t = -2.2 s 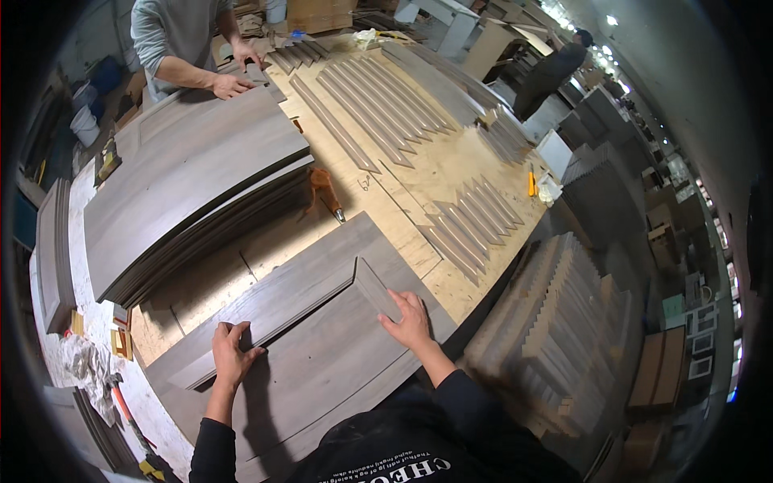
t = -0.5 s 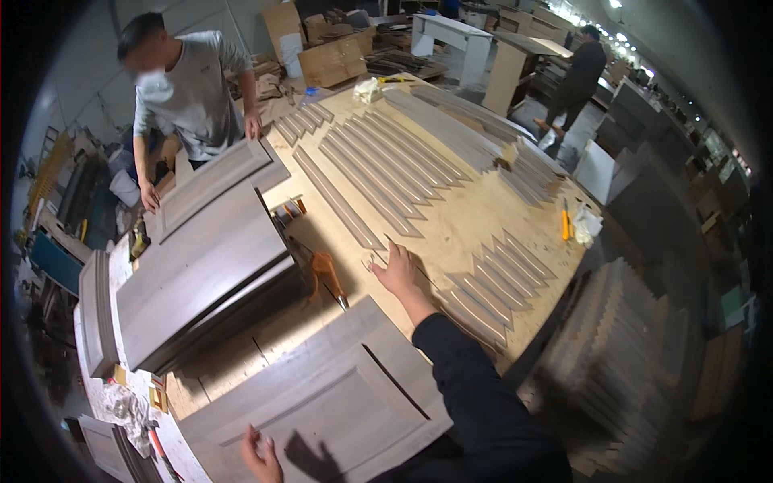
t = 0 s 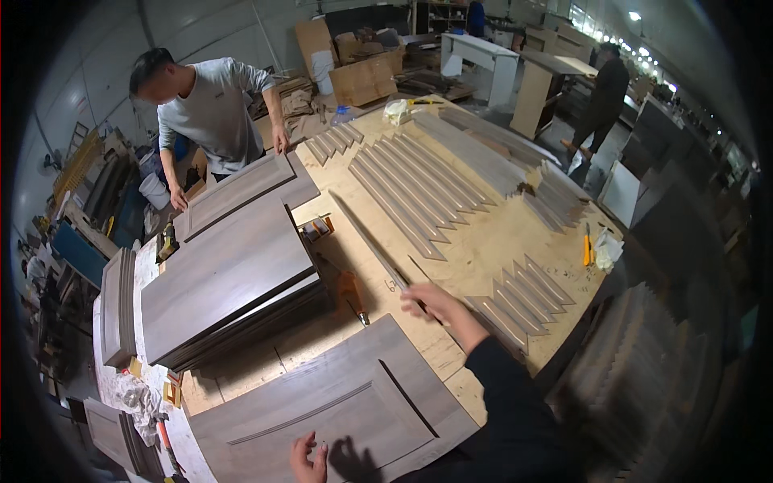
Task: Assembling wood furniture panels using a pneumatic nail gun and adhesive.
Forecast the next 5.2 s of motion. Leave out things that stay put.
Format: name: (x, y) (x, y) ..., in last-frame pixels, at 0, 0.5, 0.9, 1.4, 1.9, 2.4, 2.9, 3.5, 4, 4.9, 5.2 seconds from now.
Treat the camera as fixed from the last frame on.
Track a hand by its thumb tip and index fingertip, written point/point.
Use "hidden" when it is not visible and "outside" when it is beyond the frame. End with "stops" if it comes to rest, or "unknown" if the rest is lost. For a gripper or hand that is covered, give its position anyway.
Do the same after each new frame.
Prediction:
short mitered frame strip: (413, 396) (413, 396) (413, 396) (413, 396) (413, 396) (413, 396) (413, 396) (413, 396) (413, 396) (408, 372) (413, 373)
long mitered frame strip: (372, 244) (319, 432) outside (350, 468) (352, 461) (355, 457) (336, 471) stops
short mitered frame strip: (480, 349) (480, 349) (480, 349) (480, 349) (480, 349) (480, 349) (480, 349) (427, 410) (242, 463) (231, 455) (234, 458)
left hand: (325, 449)/(312, 434) (295, 455)/(321, 455) outside outside/(313, 467) (330, 477)/(323, 459) (331, 475)/(321, 458) (313, 482)/(291, 466) (341, 481)/(324, 467) outside/(243, 472) (260, 463)/(244, 462) (259, 460)/(241, 459)
right hand: (404, 293)/(403, 299) outside/(437, 474) (413, 481)/outside (438, 406)/(443, 402) (436, 408)/(444, 403) (437, 409)/(443, 405) (491, 372)/(515, 357) (416, 407)/(422, 375) (289, 481)/(281, 447) (411, 378)/(429, 354) (415, 382)/(433, 359)

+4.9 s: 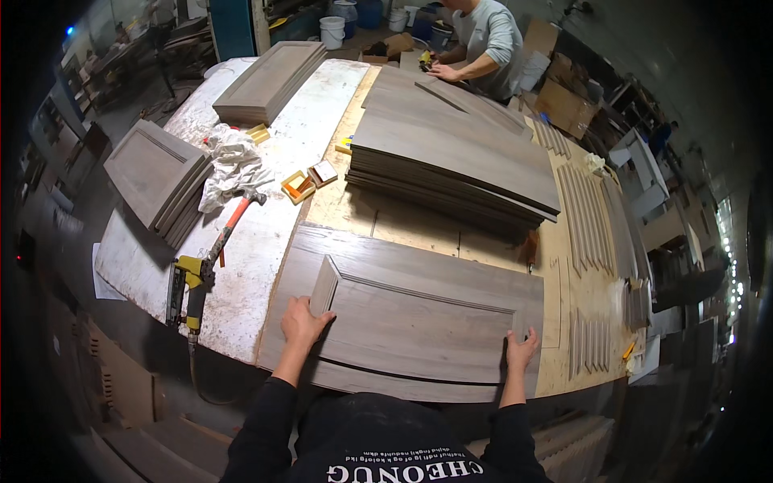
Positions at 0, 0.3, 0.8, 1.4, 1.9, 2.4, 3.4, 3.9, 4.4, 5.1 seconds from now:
grey wood door panel: (417, 328) (417, 328) (417, 328) (417, 328) (420, 328) (428, 327) (391, 363) (362, 366) stops
long mitered frame strip: (425, 285) (425, 285) (425, 285) (425, 285) (430, 286) (439, 277) (383, 327) (361, 333) stops
short mitered frame strip: (518, 328) (518, 332) (518, 333) (519, 336) (522, 337) (529, 331) (414, 389) (363, 400) stops
long mitered frame strip: (411, 367) (411, 367) (411, 367) (411, 367) (413, 367) (431, 363) (416, 402) (380, 412) stops
short mitered frame strip: (322, 290) (324, 295) (321, 303) (321, 302) (321, 301) (333, 297) (331, 369) stops
left hand: (332, 315)/(308, 304) (333, 312)/(309, 298) (309, 326)/(302, 316) (323, 322)/(307, 304) (321, 319)/(303, 305) (300, 315)/(288, 305) (359, 408)/(343, 397) stops
right hand: (509, 334)/(532, 328) (507, 340)/(528, 333) (511, 337)/(526, 332) (509, 337)/(524, 333) (503, 339)/(520, 336) (514, 345)/(521, 341) (371, 406)/(359, 380) (376, 403)/(363, 380) stops

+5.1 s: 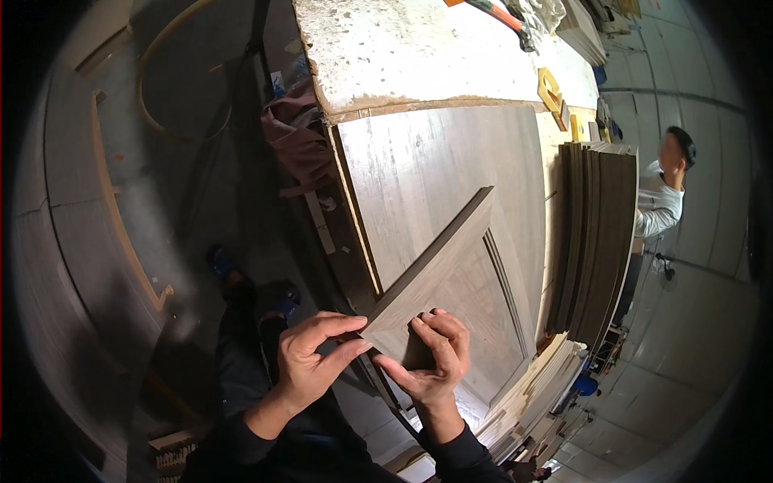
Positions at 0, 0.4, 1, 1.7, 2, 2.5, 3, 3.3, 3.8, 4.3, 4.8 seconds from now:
grey wood door panel: (473, 312) (475, 315) (476, 317) (490, 331) (494, 340) (496, 328) (492, 309) (491, 305) (493, 305) (489, 304) (480, 337)
long mitered frame strip: (513, 275) (515, 279) (514, 277) (525, 280) (534, 296) (531, 279) (519, 266) (518, 263) (518, 264) (516, 263) (523, 292)
short mitered frame strip: (513, 382) (514, 385) (511, 388) (532, 392) (545, 404) (552, 374) (539, 344) (533, 337) (533, 337) (531, 336) (538, 390)
long mitered frame strip: (466, 401) (467, 404) (466, 408) (484, 410) (470, 417) (479, 388) (478, 378) (477, 373) (478, 371) (477, 373) (456, 383)
short mitered frame strip: (432, 263) (434, 265) (432, 262) (431, 258) (426, 257) (426, 261) (430, 272) (432, 274) (432, 275) (428, 275) (413, 247)
yellow pneumatic nail gun: outside outside outside outside outside outside (282, 284) (286, 272) (290, 267) (291, 265) (353, 169)
left hand: (365, 345)/(358, 319) (365, 341)/(363, 323) (363, 340)/(358, 327) (360, 335)/(351, 324) (336, 169)/(330, 132) outside (235, 313)/(277, 286) (240, 307)/(279, 281) (237, 307)/(278, 281) (239, 312)/(276, 286) (263, 176)/(325, 137)
right hand: (379, 354)/(415, 324) (382, 352)/(414, 326) (379, 350)/(410, 326) (376, 348)/(405, 294) (372, 347)/(398, 294) (373, 356)/(396, 304) (371, 363)/(395, 313) (371, 364)/(395, 315) (373, 365)/(395, 318) (369, 365)/(391, 317) (350, 344)/(382, 280)

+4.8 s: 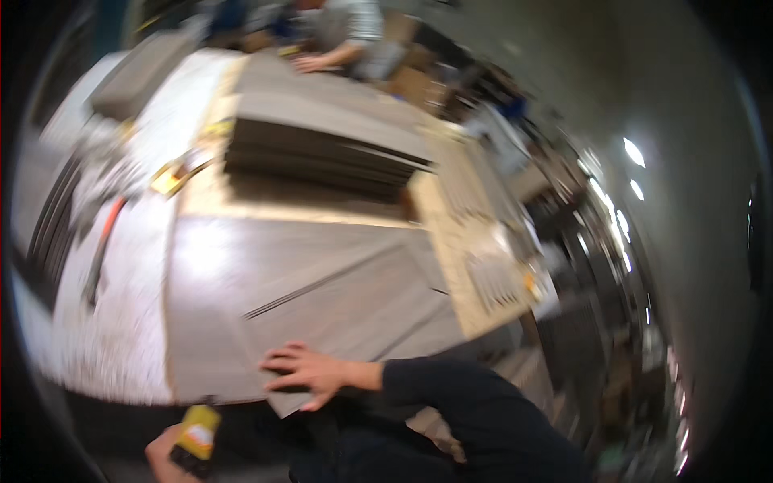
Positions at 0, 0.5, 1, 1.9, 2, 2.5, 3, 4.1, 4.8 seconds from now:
grey wood door panel: (344, 314) (343, 309) (355, 303) (338, 304) (338, 315) (317, 317) (329, 337) (332, 343) (316, 353)
long mitered frame strip: (316, 272) (311, 267) (348, 260) (378, 279) (378, 287) (360, 299) (363, 322) (358, 331) (338, 340)
short mitered frame strip: (425, 266) (415, 264) (427, 295) (402, 373) (403, 376) (376, 388) (383, 401) (386, 399) (367, 405)
long mitered frame strip: (380, 338) (365, 340) (376, 345) (298, 334) (300, 346) (276, 336) (304, 352) (306, 351) (291, 361)
short mitered frame strip: (256, 356) hidden hidden (281, 220) (281, 235) (265, 229) (270, 277) (260, 294) (252, 307)
yellow pneumatic nail gun: (196, 437) hidden hidden (131, 358) stops
left hand: (202, 448)/(187, 422) (183, 352)/(167, 329) (211, 269)/(195, 257) (359, 399)/(343, 391) (357, 400)/(343, 393) (348, 412)/(332, 407) (373, 416)/(345, 415) (373, 411)/(358, 412) (349, 413)/(337, 418)
right hand: (309, 412)/(270, 385) (421, 277)/(429, 273) (421, 321)/(423, 320) (400, 405)/(396, 400) (394, 412)/(385, 399) (365, 410)/(345, 390) (379, 407)/(368, 392) (385, 401)/(372, 389) (363, 406)/(348, 395)

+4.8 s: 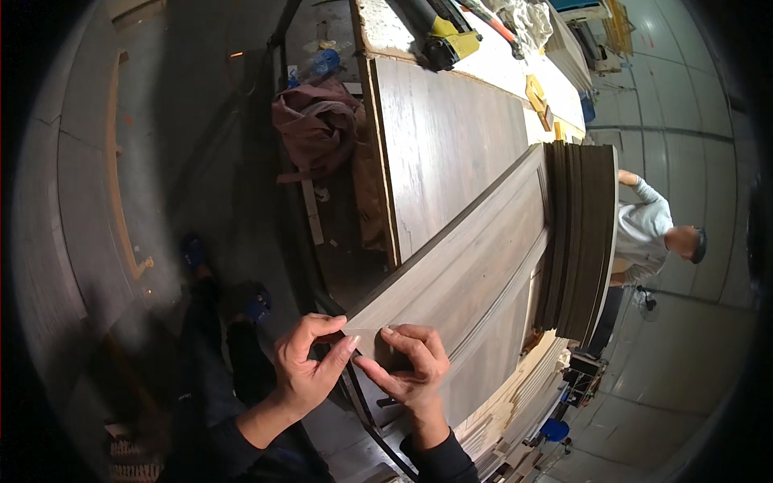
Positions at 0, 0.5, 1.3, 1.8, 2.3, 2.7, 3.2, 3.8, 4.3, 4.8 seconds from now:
grey wood door panel: (465, 275) (471, 271) (493, 254) (488, 249) (478, 259) (481, 257) (483, 263) (489, 255) (449, 264) (442, 272)
long mitered frame strip: (504, 299) (505, 294) (520, 296) (514, 290) (508, 285) (512, 280) (512, 281) (513, 286) (480, 306) (463, 314)
short mitered frame strip: (377, 366) (378, 368) (380, 370) (380, 362) (381, 372) (380, 373) (383, 377) (384, 375) (351, 348) (335, 359)
long mitered frame strip: (441, 242) (440, 245) (461, 219) (458, 218) (449, 236) (452, 240) (454, 244) (461, 229) (427, 208) (435, 211)
short mitered frame strip: (546, 184) (542, 180) (568, 180) (560, 172) (546, 170) (543, 166) (543, 169) (554, 172) (540, 186) (545, 208)
yellow pneumatic nail gun: (437, 27) (437, 27) (437, 27) (421, 26) (253, 261) (268, 277) (271, 281) (282, 271) (448, 39) (453, 59)
left hand: (354, 341)/(340, 323) (340, 337)/(337, 329) (341, 253)/(322, 225) (386, 41)/(432, 30) (218, 283)/(265, 258) (234, 293)/(274, 278) (241, 298)/(278, 283) (238, 292)/(277, 276) (413, 61)/(456, 58) (320, 294)/(345, 251)
right hand: (360, 358)/(387, 334) (360, 357)/(385, 309) (354, 355)/(375, 309) (349, 360)/(366, 313) (350, 367)/(367, 325) (353, 372)/(369, 332) (353, 375)/(369, 337) (353, 370)/(371, 327) (399, 386)/(414, 383) (357, 395)/(359, 390)

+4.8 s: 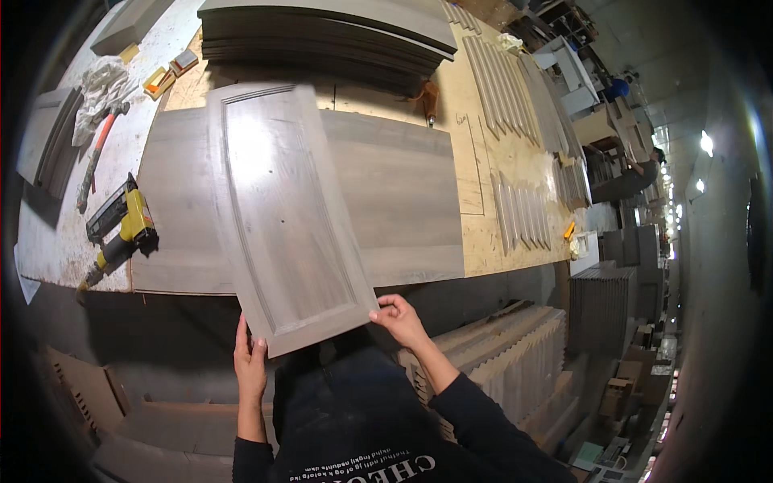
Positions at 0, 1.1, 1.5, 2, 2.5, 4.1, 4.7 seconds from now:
grey wood door panel: (287, 217) (298, 256) (271, 252) (268, 248) (268, 247) (269, 254) (270, 259)
long mitered frame strip: (338, 199) (339, 312) (305, 315) (296, 309) (297, 308) (300, 311) (305, 314)
short mitered frame strip: (320, 331) (226, 253) (245, 256) (247, 252) (247, 251) (247, 259) (244, 260)
long mitered frame strip: (233, 223) (289, 197) (265, 213) (260, 214) (259, 215) (260, 220) (259, 222)
short mitered frame strip: (257, 91) (383, 267) (313, 275) (296, 274) (296, 274) (301, 281) (307, 285)
left hand: (261, 338)/(242, 311) (242, 321)/(226, 305) (258, 328)/(240, 313) (257, 323)/(239, 310) (255, 323)/(240, 312) (258, 329)/(243, 322) (255, 325)/(243, 323)
right hand: (371, 315)/(376, 305) (271, 323)/(259, 289) (281, 324)/(266, 295) (287, 321)/(273, 288) (286, 319)/(271, 290) stops

